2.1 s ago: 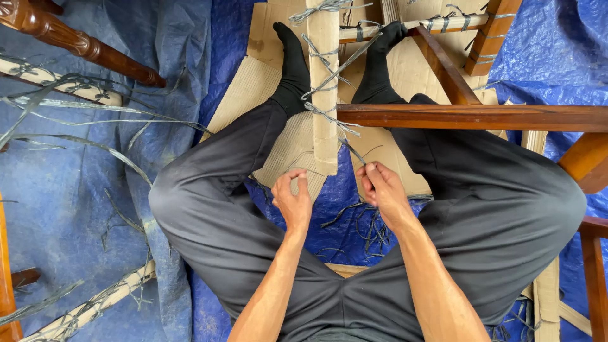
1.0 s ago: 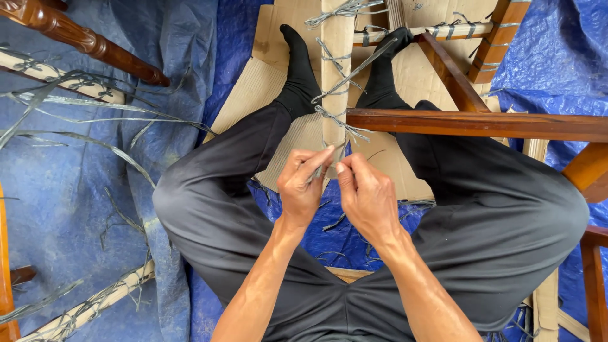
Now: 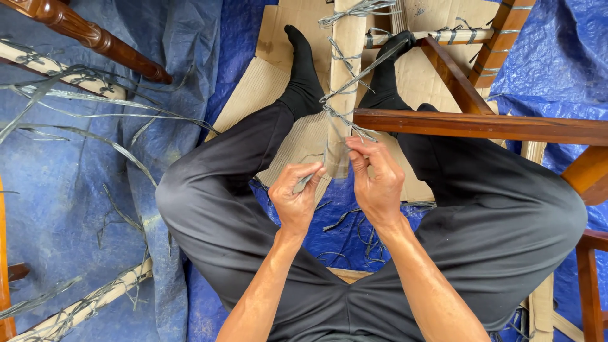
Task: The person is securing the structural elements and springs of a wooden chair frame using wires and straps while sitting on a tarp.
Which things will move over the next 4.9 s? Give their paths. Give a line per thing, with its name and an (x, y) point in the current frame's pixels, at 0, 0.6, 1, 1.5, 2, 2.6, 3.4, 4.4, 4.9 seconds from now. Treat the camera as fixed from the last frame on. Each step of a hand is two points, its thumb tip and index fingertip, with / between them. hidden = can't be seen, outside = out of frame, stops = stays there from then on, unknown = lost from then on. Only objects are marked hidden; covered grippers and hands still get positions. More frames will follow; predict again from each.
grey plastic twine piece: (328, 152) (341, 155) (336, 154) (345, 154) (342, 147) (342, 143) (336, 141) (341, 145) (339, 152)
left hand: (324, 170)/(318, 163) (350, 160)/(342, 152) (333, 146)/(333, 142) (341, 138)/(332, 145) (327, 143)/(332, 142) (303, 122)/(311, 129) (302, 117)/(309, 125) (333, 145)/(328, 148) (331, 147)/(333, 152)
right hand: (350, 149)/(351, 141) (339, 158)/(332, 144) (339, 158)/(337, 153) (344, 157)/(351, 148) (343, 152)/(350, 149) (370, 150)/(372, 155) (350, 146)/(355, 147) (346, 156)/(341, 158) (337, 166)/(328, 167)

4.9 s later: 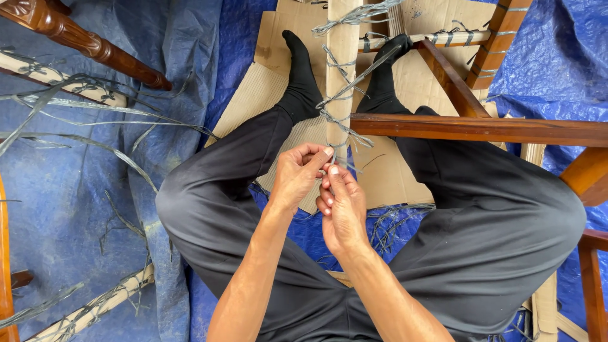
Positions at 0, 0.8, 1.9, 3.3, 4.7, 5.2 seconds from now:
left hand: (330, 150)/(332, 155) (326, 150)/(330, 155) (328, 155)/(323, 153) (317, 150)/(314, 143) (345, 233)/(344, 226) (325, 190)/(327, 187)
right hand: (335, 168)/(326, 170) (326, 171)/(317, 173) (337, 159)/(331, 161) (375, 164)/(360, 168) (353, 204)/(355, 200) (338, 198)/(334, 209)

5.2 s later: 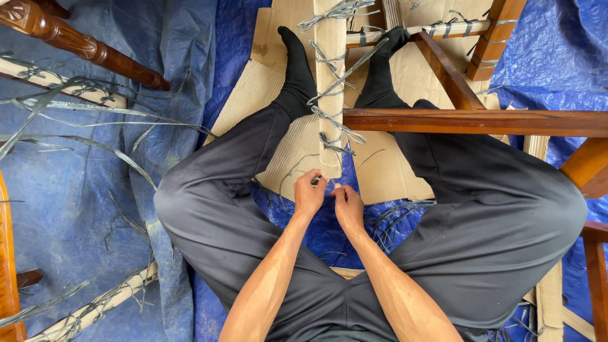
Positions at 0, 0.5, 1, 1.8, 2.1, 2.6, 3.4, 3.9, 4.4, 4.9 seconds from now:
grey plastic twine piece: (325, 184) (355, 159) (326, 151) (321, 173) (324, 178) (359, 166) (321, 177) (322, 175) (332, 166) (330, 168)
left hand: (324, 177)/(326, 174) (304, 164)/(303, 157) (311, 134)/(325, 128) (311, 166)/(309, 156) (314, 173)/(309, 163) (311, 173)/(306, 166) (324, 182)/(315, 178) (321, 175)/(315, 167) (323, 174)/(318, 166) (317, 176)/(311, 171)
right hand: (337, 184)/(334, 195) (361, 168)/(352, 171) (347, 152)/(343, 143) (350, 178)/(341, 173) (340, 187)/(336, 178) (375, 175)/(371, 172) (327, 173)/(327, 165) (322, 177)/(322, 172) (329, 166)/(331, 170) (328, 165)/(327, 170)

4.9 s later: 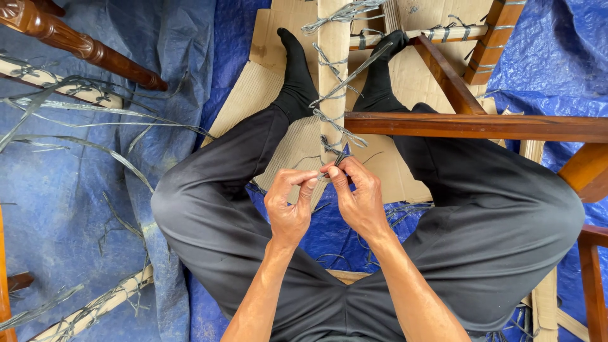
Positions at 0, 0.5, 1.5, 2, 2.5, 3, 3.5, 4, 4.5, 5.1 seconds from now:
left hand: (317, 178)/(312, 173) (325, 174)/(326, 163) (330, 177)/(326, 165) (318, 170)/(327, 158) (326, 165)/(322, 166) (331, 161)/(325, 172) (305, 164)/(313, 167) (293, 150)/(303, 157) (293, 143)/(302, 151) (322, 165)/(316, 166)
right hand: (329, 167)/(328, 172) (326, 178)/(326, 173) (333, 169)/(331, 166) (333, 174)/(329, 175) (336, 176)/(331, 168) (331, 176)/(337, 171) (345, 172)/(350, 172) (363, 170)/(364, 172) (341, 168)/(348, 171) (337, 175)/(340, 178)

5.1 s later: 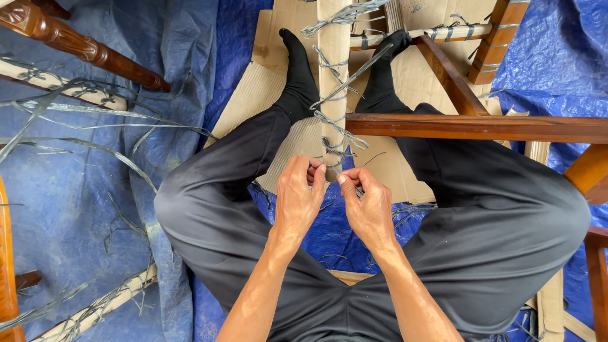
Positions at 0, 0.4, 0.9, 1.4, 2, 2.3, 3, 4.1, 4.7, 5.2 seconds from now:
grey plastic twine piece: (333, 167) (331, 168) (335, 175) (335, 169) (333, 167) (333, 171) (344, 182) stops
folded cardboard strip with a tab: hidden hidden hidden hidden hidden hidden hidden (479, 172) (491, 204) (482, 173)
left hand: (324, 166)/(319, 167) (322, 166)/(325, 171) (322, 168)/(328, 173) (323, 171)/(323, 174) (324, 176)/(323, 168) (317, 164)/(314, 163) (330, 204)/(326, 194) (325, 214)/(319, 205) (367, 227)/(367, 217) (432, 196)/(455, 153)
right hand: (340, 175)/(342, 178) (331, 183)/(326, 186) (324, 180)/(320, 186) (332, 174)/(326, 179) (336, 169)/(328, 176) (345, 171)/(337, 179) (346, 215)/(341, 214) (482, 208)/(488, 204) (564, 268)/(560, 247) (588, 199)/(565, 172)

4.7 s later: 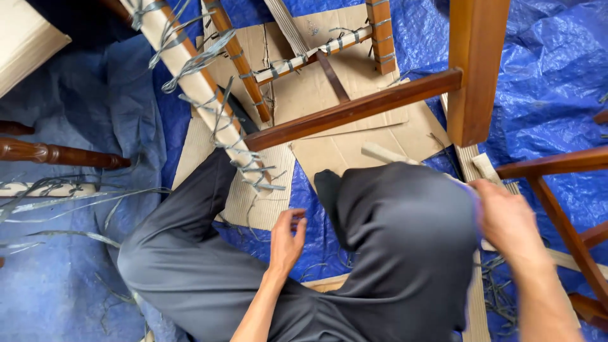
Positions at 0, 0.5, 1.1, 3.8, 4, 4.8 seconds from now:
folded cardboard strip with a tab: (418, 167) (364, 140) (334, 99) (355, 112) stops
left hand: (303, 218)/(303, 210) (299, 172)/(286, 134) (284, 130)/(286, 101) unknown
right hand: (480, 201)/(473, 184) (417, 135)/(402, 120) (360, 97)/(363, 79) (394, 199)/(400, 198) (422, 186)/(424, 187) (387, 166)/(392, 169)

